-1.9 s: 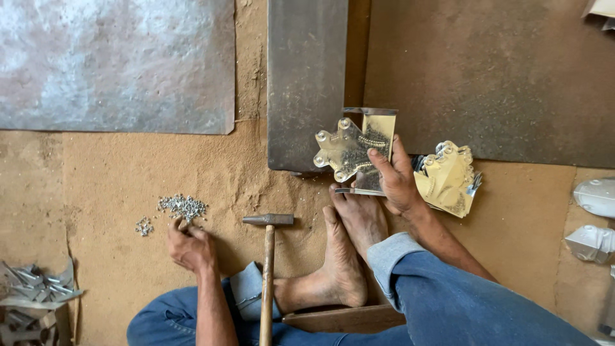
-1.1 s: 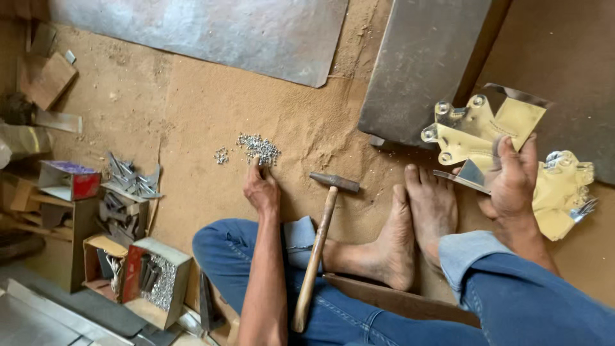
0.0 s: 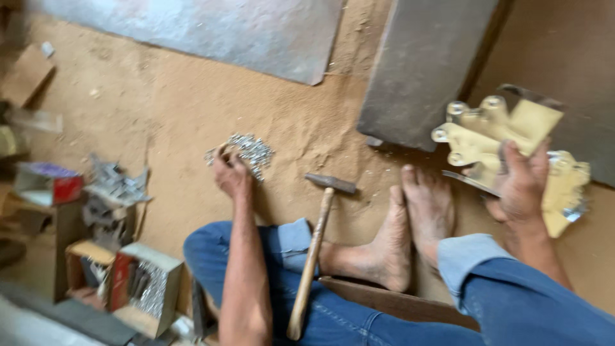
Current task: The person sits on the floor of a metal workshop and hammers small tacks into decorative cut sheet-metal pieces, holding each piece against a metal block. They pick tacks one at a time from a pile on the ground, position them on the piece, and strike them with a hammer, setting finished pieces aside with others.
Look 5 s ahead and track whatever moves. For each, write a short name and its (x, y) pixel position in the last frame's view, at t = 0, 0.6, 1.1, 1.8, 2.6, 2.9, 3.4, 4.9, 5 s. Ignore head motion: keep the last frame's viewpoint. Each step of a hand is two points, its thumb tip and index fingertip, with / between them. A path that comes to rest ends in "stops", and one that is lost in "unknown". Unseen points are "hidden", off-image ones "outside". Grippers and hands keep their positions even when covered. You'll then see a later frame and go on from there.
wooden-handled hammer: (316, 240) (316, 240) (349, 242) (359, 253) (336, 221) (336, 221) hidden (352, 170) (333, 188)
crown-shaped sheet-metal piece: (495, 136) (483, 108) (444, 107) (435, 107) outside stops
crown-shaped sheet-metal piece: (564, 190) (564, 190) (564, 190) (564, 190) (564, 190) (549, 191) (547, 168) (455, 121) (456, 118)
left hand: (231, 155)/(222, 145) (413, 146)/(400, 123) (344, 259)/(339, 246) (355, 215)/(350, 198) (249, 159)/(244, 148) (243, 168)/(238, 156) (362, 148)/(356, 133) (344, 198)/(334, 188) (334, 214)/(327, 210)
right hand: (508, 142)/(519, 121) (478, 122)/(520, 91) (440, 118)/(479, 91) (435, 119)/(477, 98) (492, 225)/(528, 167) (495, 227)/(533, 168) (558, 168)/(569, 136) (434, 131)/(478, 102) (438, 130)/(491, 91)

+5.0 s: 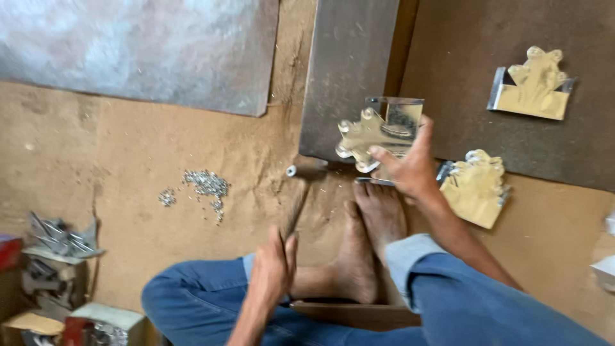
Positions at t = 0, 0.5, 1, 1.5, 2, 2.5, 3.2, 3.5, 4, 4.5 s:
wooden-handled hammer: (293, 213) (291, 252) (291, 252) (283, 230) (321, 232) (316, 224) (275, 252) (275, 252) (279, 231) (326, 228)
crown-shaped sheet-metal piece: (381, 137) (379, 136) (391, 142) (388, 138) (385, 132) (383, 135) (375, 152) (386, 151) (379, 150) (374, 142)
left hand: (295, 239)/(288, 236) (197, 214)/(186, 205) (296, 187)/(295, 174) (295, 238)/(278, 214) (314, 250)/(305, 236) (309, 226)/(299, 215) (200, 209)/(192, 199) (253, 188)/(249, 177) (298, 222)/(283, 196) (318, 252)/(308, 237)
right hand: (374, 148)/(410, 110) (390, 149)/(400, 98) (387, 154)/(404, 109) (375, 152)/(395, 106) (370, 147)/(387, 101) (370, 150)/(384, 101) (368, 163)/(385, 118) (379, 167)/(394, 122) (371, 169)/(381, 121) (374, 163)/(367, 119)

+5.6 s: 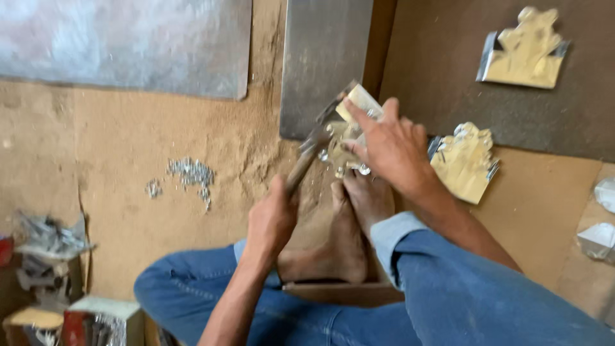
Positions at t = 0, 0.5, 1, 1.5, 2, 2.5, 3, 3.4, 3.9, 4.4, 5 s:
wooden-handled hammer: (297, 175) (265, 248) (265, 248) (265, 248) (288, 244) (286, 191) (261, 220) (267, 220) stops
crown-shaped sheet-metal piece: (352, 130) (406, 117) (410, 127) (393, 103) (359, 107) (352, 106) (403, 99) (537, 42) stops
left hand: (290, 200)/(282, 194) (214, 194)/(205, 185) (211, 187)/(203, 179) (319, 145)/(317, 130) (290, 259)/(293, 241) (284, 219)/(269, 210) (267, 245)/(260, 240) (212, 172)/(200, 165) (340, 185)/(362, 168) (343, 185)/(370, 170) (341, 187)/(368, 172)
right hand: (346, 147)/(348, 100) (405, 123)/(402, 118) (423, 128)/(418, 126) (391, 116)/(422, 84) (352, 119)/(382, 87) (351, 122)/(389, 95) (427, 109)/(447, 85) (445, 191)/(466, 127) (439, 200)/(445, 141) (444, 196)/(453, 149) (462, 172)/(481, 142)

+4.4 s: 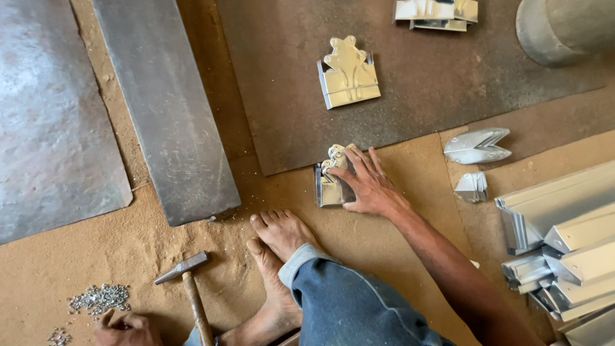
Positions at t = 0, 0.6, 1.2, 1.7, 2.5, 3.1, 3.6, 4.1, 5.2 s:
wooden-handled hammer: (199, 312) (199, 312) (199, 312) (199, 312) (195, 297) (212, 294) (169, 332) (226, 323) (197, 292)
crown-shaped sheet-metal piece: (334, 179) (341, 177) (332, 173) (331, 177) (325, 156) (216, 179) (222, 178) (254, 169) (259, 155)
left hand: (245, 242)/(270, 216) (246, 244)/(271, 218) (147, 299)/(138, 299) (210, 198)/(201, 197) (225, 310)/(192, 297) (221, 331)/(211, 322) (189, 322)/(175, 320) (227, 342)/(221, 341) (221, 199)/(218, 188)
right hand: (347, 208)/(331, 169) (349, 183)/(348, 155) (334, 190)/(353, 141) (343, 189)/(352, 139) (352, 159)/(345, 140) (235, 186)/(250, 150) (239, 186)/(254, 151) (273, 172)/(288, 139) (274, 165)/(287, 138)

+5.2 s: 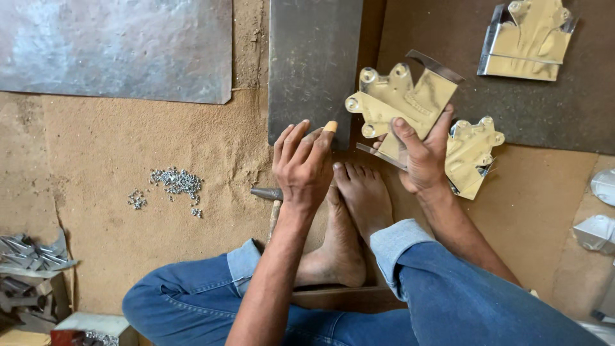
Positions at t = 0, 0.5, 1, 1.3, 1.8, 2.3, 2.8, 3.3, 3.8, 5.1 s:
wooden-handled hammer: (274, 221) (272, 235) (309, 230) (297, 228) (299, 289) (278, 250) (279, 256) (276, 249) (273, 240) (280, 253)
crown-shaped sheet-metal piece: (404, 108) (359, 101) (357, 102) (354, 103) (352, 101) (351, 111) (363, 116) (375, 117) (355, 110) (361, 109)
left hand: (324, 138)/(328, 125) (281, 246)/(267, 226) (300, 241)/(288, 223) (293, 245)/(279, 232) (295, 247)/(288, 242) (273, 267)/(264, 264) (171, 199)/(157, 191) (298, 160)/(286, 141) (284, 244)/(271, 224) (277, 259)/(268, 255)
right hand: (397, 121)/(423, 95) (354, 114)/(385, 82) (350, 114)/(386, 84) (350, 116)/(385, 85) (350, 115)/(388, 84) (357, 129)/(373, 83) (363, 134)/(367, 75) (367, 132)/(389, 77) (343, 128)/(362, 71) (346, 132)/(363, 76)

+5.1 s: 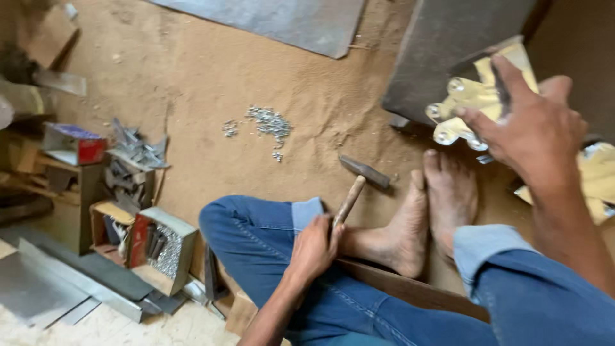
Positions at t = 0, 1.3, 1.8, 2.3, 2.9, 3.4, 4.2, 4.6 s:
wooden-handled hammer: (339, 219) (355, 169) (344, 218) (388, 159) (328, 203) (329, 196) stops
crown-shaped sheet-metal piece: (479, 101) (493, 128) (457, 121) (455, 117) (466, 128) outside stops
crown-shaped sheet-metal piece: (607, 181) (607, 181) (607, 181) (607, 181) (607, 181) (574, 173) (484, 147) (519, 114)
left hand: (337, 222)/(328, 216) (433, 114)/(435, 89) (345, 236)/(342, 213) (377, 191)/(365, 182) (324, 226)/(322, 220) (280, 156)/(268, 145) (266, 159)/(264, 146) (413, 125)/(412, 115)
right hand: (460, 119)/(502, 64) (480, 141)/(526, 83) (447, 139)/(475, 81) (449, 138)/(471, 82) (501, 127)/(554, 65) (549, 184)/outside (531, 156)/(534, 132) (506, 127)/(558, 100)

